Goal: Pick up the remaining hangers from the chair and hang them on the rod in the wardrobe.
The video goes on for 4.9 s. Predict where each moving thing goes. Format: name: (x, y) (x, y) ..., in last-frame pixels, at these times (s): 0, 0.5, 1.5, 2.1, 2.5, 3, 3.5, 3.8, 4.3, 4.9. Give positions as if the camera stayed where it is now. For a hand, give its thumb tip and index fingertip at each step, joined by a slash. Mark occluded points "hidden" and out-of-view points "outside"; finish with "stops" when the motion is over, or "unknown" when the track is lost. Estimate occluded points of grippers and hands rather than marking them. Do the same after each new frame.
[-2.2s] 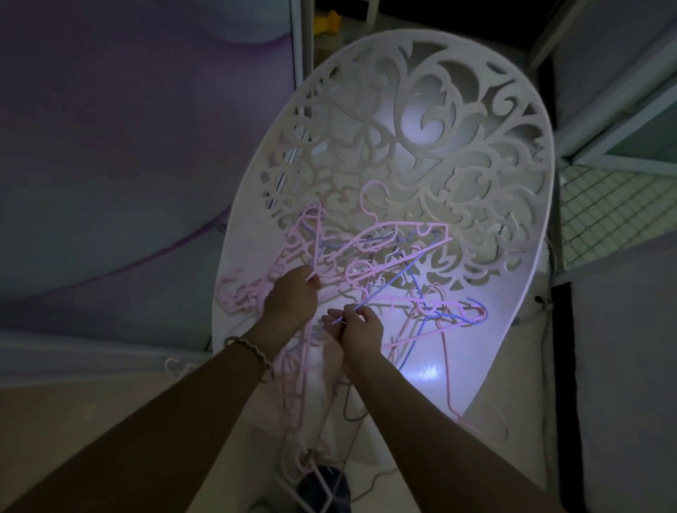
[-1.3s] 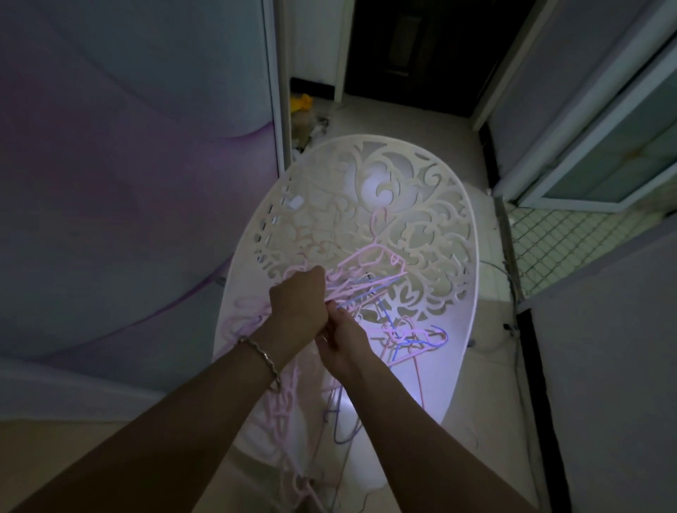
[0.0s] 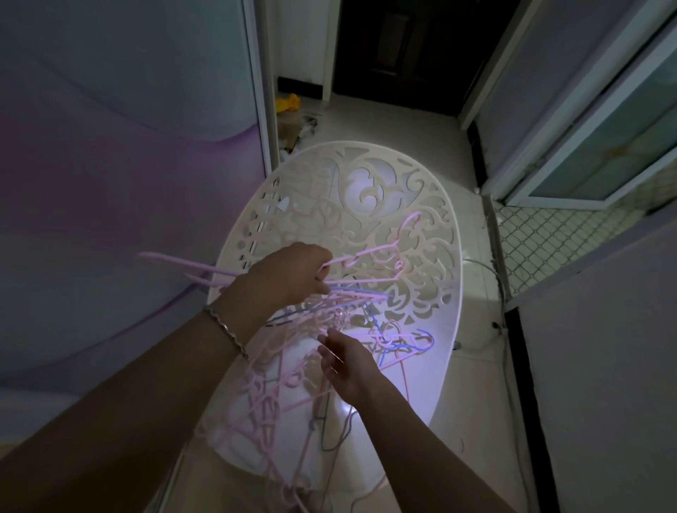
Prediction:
blue wire hanger: (323, 294) (323, 295) (325, 280) (319, 292) (321, 291) (305, 289) (286, 291) (279, 278) (297, 271) (314, 282)
pink plastic hanger: (362, 267) (362, 270) (361, 260) (355, 268) (362, 268) (351, 264) (338, 268) (338, 251) (359, 251) (373, 287)
pink plastic hanger: (264, 279) (259, 272) (256, 270) (254, 275) (252, 274) (242, 277) (223, 277) (215, 263) (238, 261) (278, 267)
left hand: (325, 288)/(316, 279) (315, 286)/(308, 279) (315, 267)/(305, 264) (311, 280)/(300, 269) (315, 279)/(304, 269) (304, 259)/(300, 258) (283, 254)/(286, 267) (276, 237)/(277, 251) (298, 264)/(289, 260) (321, 273)/(316, 271)
right hand: (326, 335)/(322, 335) (332, 343)/(329, 339) (396, 282)/(394, 283) (390, 296)/(387, 291) (389, 293)/(389, 292) (387, 281)/(385, 294) (380, 293)/(381, 303) (383, 271)/(383, 283) (399, 260)/(390, 263) (401, 302)/(385, 303)

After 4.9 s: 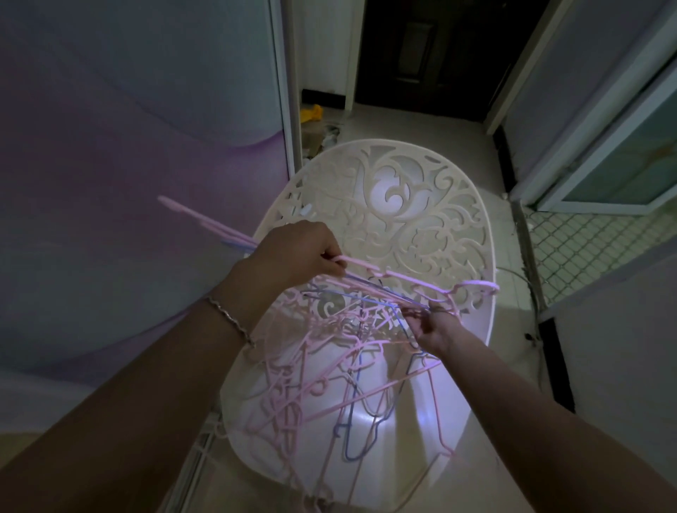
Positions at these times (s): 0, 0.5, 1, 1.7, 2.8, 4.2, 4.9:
blue wire hanger: (338, 281) (345, 274) (324, 242) (351, 231) (427, 206) (402, 190) (355, 171)
pink plastic hanger: (400, 288) (407, 276) (400, 228) (447, 201) (531, 138) (499, 143) (483, 152)
pink plastic hanger: (301, 267) (309, 264) (296, 224) (314, 198) (375, 197) (349, 160) (324, 114)
left hand: (347, 270)/(341, 268) (353, 268)/(326, 275) (349, 222)/(332, 228) (381, 193)/(363, 202) (434, 159)/(414, 177) (425, 134)/(398, 147) (420, 103)/(402, 100)
right hand: (428, 305)/(411, 306) (445, 287)/(422, 290) (298, 306)/(320, 296) (326, 295)/(335, 294) (426, 270)/(407, 279) (374, 301)/(392, 280) (394, 306)/(402, 285)

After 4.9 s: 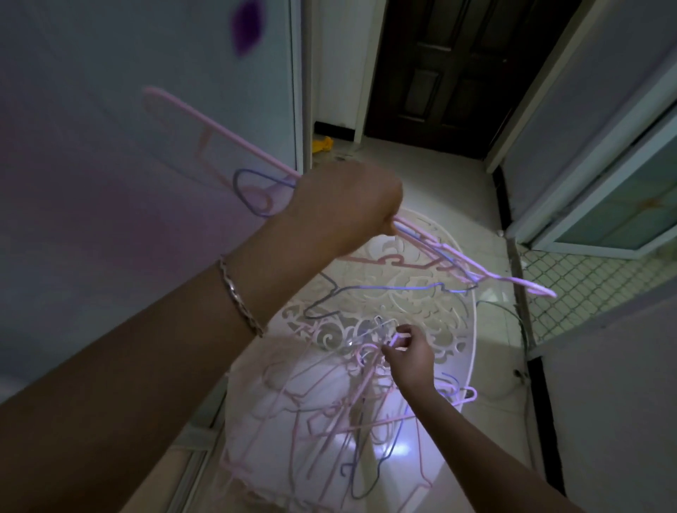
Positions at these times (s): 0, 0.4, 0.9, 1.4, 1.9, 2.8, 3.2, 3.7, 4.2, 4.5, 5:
blue wire hanger: (354, 259) (311, 242) (272, 247) (175, 132) hidden hidden hidden hidden hidden hidden hidden
pink plastic hanger: (450, 256) (399, 201) (363, 162) hidden hidden hidden hidden hidden hidden hidden hidden
pink plastic hanger: (333, 217) (254, 231) (186, 252) hidden hidden hidden hidden hidden hidden hidden hidden
left hand: (404, 218)/(393, 209) (332, 192)/(320, 189) (254, 185)/(250, 189) unknown
right hand: (384, 350)/(393, 332) (347, 373)/(354, 347) (353, 357)/(355, 335) (319, 339)/(314, 349) unknown

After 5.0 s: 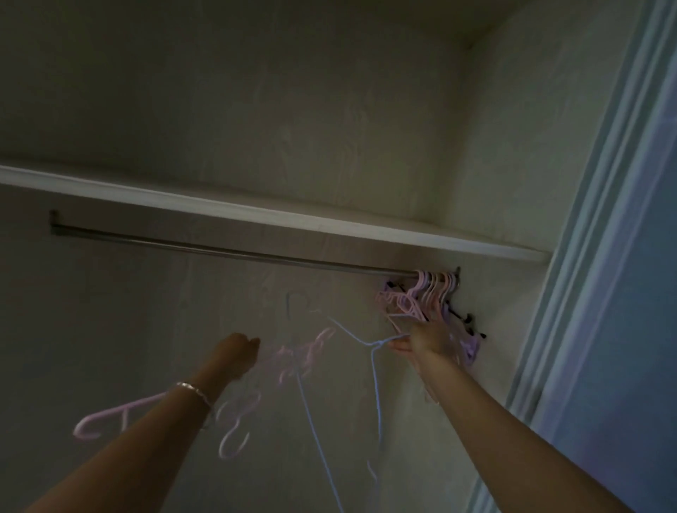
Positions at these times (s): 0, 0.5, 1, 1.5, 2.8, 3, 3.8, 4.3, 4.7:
blue wire hanger: (344, 397) (398, 363) (390, 349) (387, 350) (391, 345) stops
pink plastic hanger: (296, 362) (261, 360) (302, 346) (316, 341) (284, 376) (279, 361) (323, 388) (396, 341) (381, 332)
pink plastic hanger: (220, 400) (208, 370) (254, 357) (272, 345) (254, 364) (234, 389) (231, 382) (255, 394) (282, 374)
left hand: (256, 343)/(248, 364) (254, 343)/(250, 341) (288, 337)/(287, 337) (304, 327)/(303, 325) (271, 334)/(269, 339) (244, 337)/(248, 342) (239, 327)/(228, 333) (269, 332)/(275, 325) (290, 322)/(291, 314)
right hand: (409, 323)/(404, 322) (401, 276)/(396, 277) (395, 258)/(392, 262) (381, 289)/(382, 272) (346, 307)/(346, 315) (318, 351)/(333, 367) (352, 317)/(337, 313) (394, 266)/(390, 275) (385, 272)/(382, 281)

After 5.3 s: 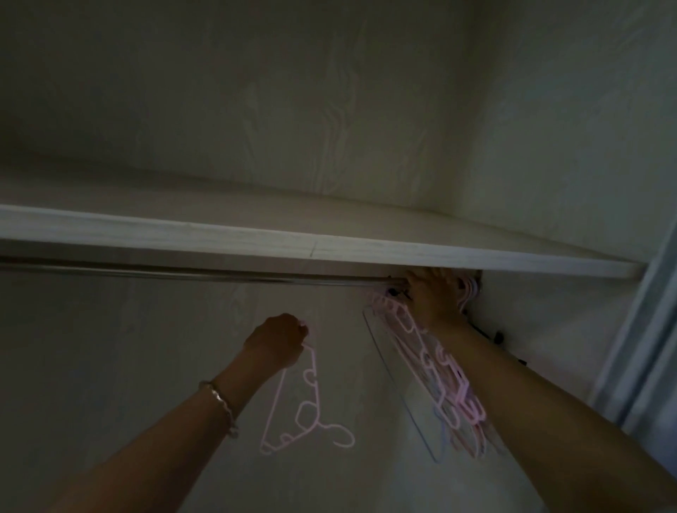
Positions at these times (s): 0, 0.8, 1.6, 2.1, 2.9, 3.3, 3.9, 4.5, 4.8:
pink plastic hanger: (418, 360) (440, 364) (440, 364) (440, 364) (440, 364) (440, 364) (440, 364) (440, 364) hidden
pink plastic hanger: (296, 407) (308, 404) (388, 425) (404, 377) (408, 358) (421, 357) (440, 379) (479, 420) hidden
left hand: (297, 337)/(298, 329) (305, 323)/(298, 331) outside/(374, 489) (337, 317)/(343, 268) (323, 297)/(337, 265) (322, 298)/(336, 263) (405, 342)/(411, 304) outside outside
right hand: (407, 303)/(410, 285) (354, 370)/(362, 388) (401, 370)/(398, 361) (401, 293)/(390, 289) (395, 295)/(393, 273) (418, 295)/(420, 276) (436, 345)/(439, 305) outside outside

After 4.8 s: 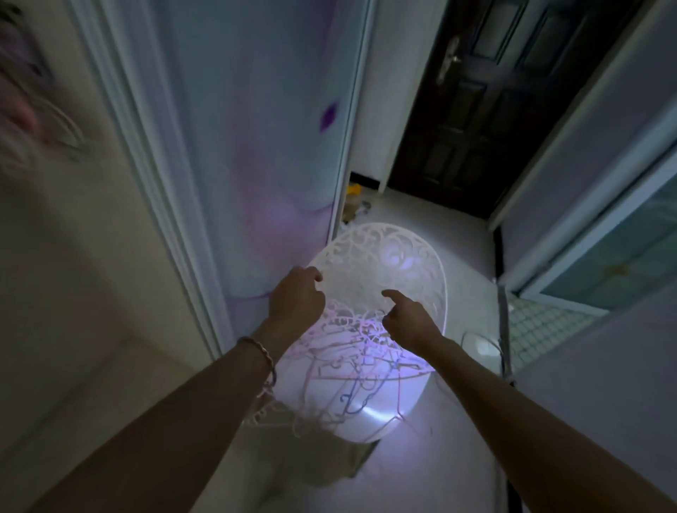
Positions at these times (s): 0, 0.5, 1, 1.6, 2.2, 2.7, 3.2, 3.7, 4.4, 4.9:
pale pink plastic hanger: hidden hidden (296, 408) (296, 408) (283, 399) (311, 398) (311, 387) (311, 400) stops
left hand: (314, 293)/(319, 279) (311, 367)/(321, 359) (315, 408)/(316, 403) (314, 418)/(320, 408) (342, 394)/(339, 391) (298, 349)/(270, 352) (303, 349)/(292, 361) (303, 357)/(293, 378) (269, 337)/(266, 336) (259, 337)/(259, 340)
right hand: (389, 322)/(380, 295) (346, 336)/(344, 320) (334, 353)/(331, 340) (334, 375)/(333, 362) (343, 393)/(346, 370) (347, 374)/(366, 392) (344, 374)/(346, 388) (349, 384)/(350, 395) (341, 391)/(346, 397) (342, 393)/(347, 399)

